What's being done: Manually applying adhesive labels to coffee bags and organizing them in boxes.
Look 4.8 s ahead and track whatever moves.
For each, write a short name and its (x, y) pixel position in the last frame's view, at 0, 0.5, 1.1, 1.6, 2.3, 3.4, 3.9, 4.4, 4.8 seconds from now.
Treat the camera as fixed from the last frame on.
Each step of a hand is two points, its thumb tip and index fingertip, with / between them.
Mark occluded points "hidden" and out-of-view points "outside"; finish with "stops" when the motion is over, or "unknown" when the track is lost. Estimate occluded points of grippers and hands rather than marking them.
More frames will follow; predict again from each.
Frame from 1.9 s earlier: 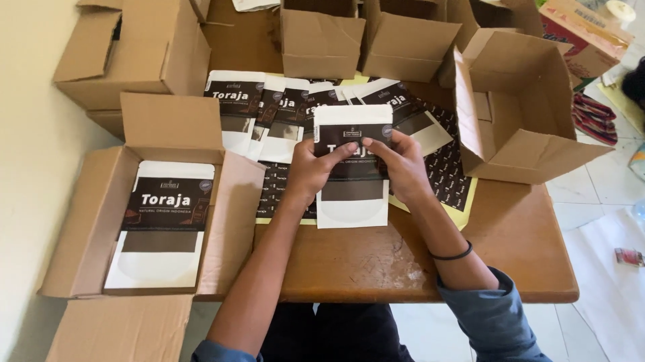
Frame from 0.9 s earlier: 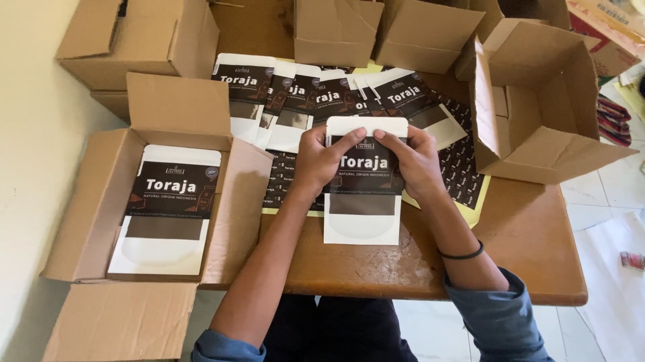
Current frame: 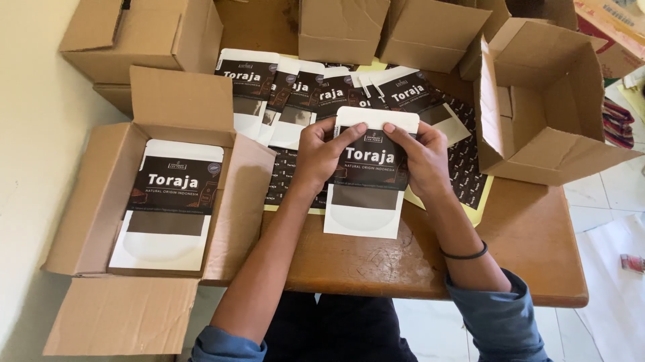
left hand: (372, 127)/(365, 124) (347, 116)/(348, 138) (336, 105)/(336, 145) (337, 105)/(333, 149) (345, 110)/(342, 147) (357, 105)/(351, 148) (392, 112)/(359, 139) (376, 125)/(363, 129) (363, 118)/(359, 129)
right hand: (378, 122)/(385, 125) (383, 121)/(389, 125) (393, 120)/(386, 128) (397, 112)/(380, 129) (401, 113)/(385, 132) (384, 116)/(378, 136) (388, 118)/(385, 138) (377, 128)/(384, 139) (380, 116)/(385, 128)

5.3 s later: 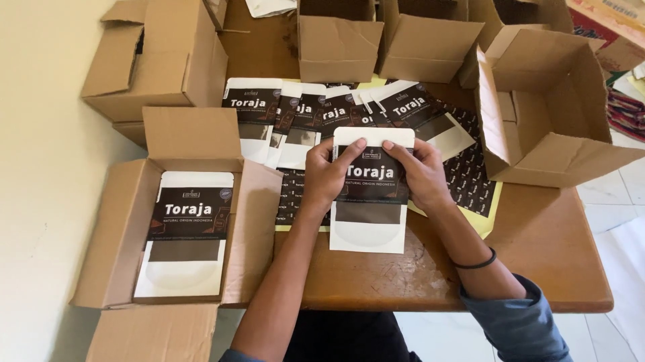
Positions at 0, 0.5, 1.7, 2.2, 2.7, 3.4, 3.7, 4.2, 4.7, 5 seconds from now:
white Toraja coffee pouch with dark label: (370, 189) (371, 187) (375, 153) (376, 146) (376, 141) (374, 130) (370, 127) (374, 117) (373, 105) (379, 101)
left hand: (370, 140)/(363, 146) (371, 142)/(362, 150) (386, 148)/(368, 162) (383, 146)/(369, 155) (380, 147)/(369, 157) (377, 145)/(369, 151) (372, 146)/(365, 148) (371, 144)/(363, 144) (374, 143)/(364, 151) (378, 150)/(367, 149)
right hand: (376, 140)/(382, 150) (372, 151)/(382, 164) (376, 146)/(381, 147) (373, 150)/(376, 145) (372, 149)/(377, 145) (372, 151)/(375, 145) (368, 160)/(372, 150) (367, 162)/(369, 154) (374, 166)/(376, 162) (374, 160)/(376, 155)

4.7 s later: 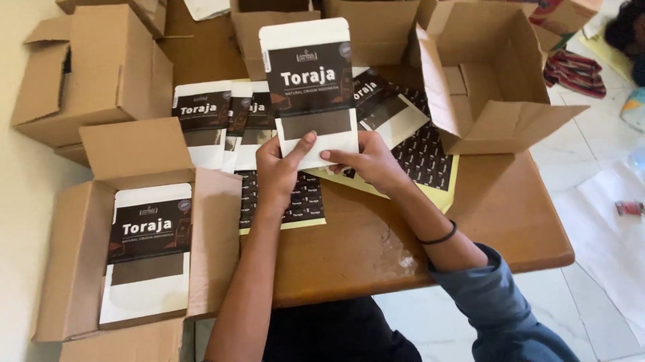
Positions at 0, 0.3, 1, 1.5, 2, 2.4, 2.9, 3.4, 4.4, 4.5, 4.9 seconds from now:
white Toraja coffee pouch with dark label: (311, 96) (317, 91) (313, 84) (315, 90) (313, 92) (325, 99) (327, 115) (324, 132) (325, 155) (325, 155) (325, 172)
left hand: (317, 133)/(309, 143) (323, 139)/(315, 140) (319, 144)/(312, 145) (324, 150)/(313, 143) (315, 139)/(311, 137) (324, 143)/(317, 146) (322, 145)/(316, 138) (319, 140)/(314, 139) (327, 148)/(315, 145) (326, 148)/(316, 142) (316, 138)/(308, 132)
right hand: (322, 156)/(325, 151) (322, 150)/(325, 144) (324, 147)/(327, 134) (327, 149)/(329, 130) (325, 146)/(330, 128) (330, 136)/(336, 124) (330, 126)/(333, 123) (326, 130)/(330, 128) (326, 131)/(332, 130) (327, 132)/(334, 130) (326, 131)/(333, 135)

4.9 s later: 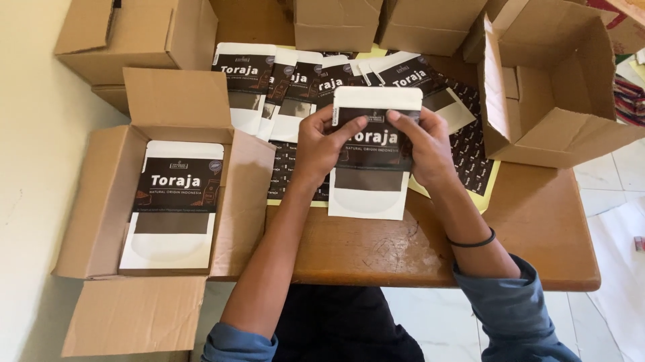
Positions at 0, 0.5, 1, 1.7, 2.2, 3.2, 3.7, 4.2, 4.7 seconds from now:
white Toraja coffee pouch with dark label: (372, 154) (372, 166) (369, 161) (363, 148) (367, 143) (371, 121) (373, 113) (370, 103) (373, 92)
left hand: (370, 117)/(362, 109) (368, 117)/(360, 113) (371, 114)/(362, 118) (365, 113)/(354, 113) (371, 120)/(361, 115) (376, 121)/(363, 127) (377, 122)/(367, 122) stops
right hand: (382, 112)/(388, 116) (374, 113)/(381, 122) (376, 111)/(382, 120) (370, 129)/(374, 127) (371, 127)/(376, 126) (372, 117)/(378, 121) (374, 114)/(378, 117) (373, 120)/(376, 118) (376, 119)/(379, 112)

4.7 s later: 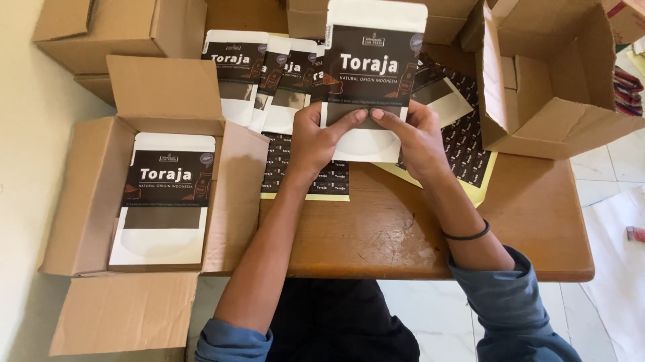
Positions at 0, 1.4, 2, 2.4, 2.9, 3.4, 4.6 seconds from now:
white Toraja coffee pouch with dark label: (369, 81) (369, 79) (373, 79) (371, 76) (368, 67) (369, 62) (374, 95)
left hand: (365, 114)/(357, 111) (339, 96)/(347, 100) (352, 103)/(351, 103) (348, 107)/(353, 107) (353, 108)/(349, 128) (362, 110)/(353, 111) (352, 96)/(359, 101)
right hand: (371, 110)/(374, 103) (385, 101)/(379, 96) (385, 106)/(380, 111) (378, 109)/(375, 111) (384, 116)/(385, 104) (384, 115)/(386, 97) (411, 107)/(405, 107)

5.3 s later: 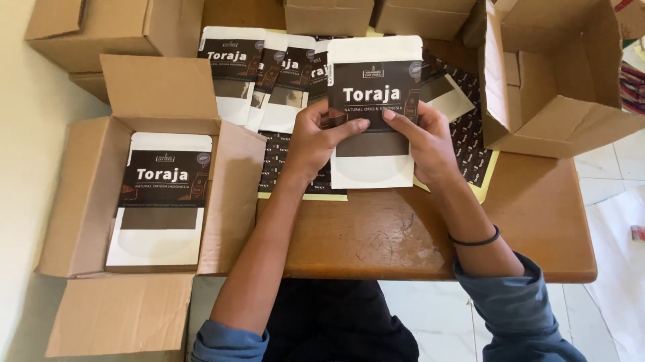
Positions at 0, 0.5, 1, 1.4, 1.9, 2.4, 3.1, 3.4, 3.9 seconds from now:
white Toraja coffee pouch with dark label: (374, 113) (371, 125) (370, 135) (371, 146) (370, 157) (371, 162) (361, 145) (356, 147) (349, 154)
left hand: (375, 123)/(360, 111) (373, 121)/(360, 114) (374, 123)/(362, 118) (371, 123)/(363, 114) (370, 121)/(363, 119) (373, 114)/(367, 117) (321, 80)/(339, 102) (308, 84)/(329, 90) (330, 106)/(332, 98)
right hand: (378, 109)/(382, 107) (376, 113)/(381, 107) (374, 117)/(380, 110) (374, 115)/(381, 112) (374, 111)/(381, 117) (372, 111)/(379, 120) (421, 84)/(391, 110) (376, 132)/(348, 136) (393, 105)/(376, 110)

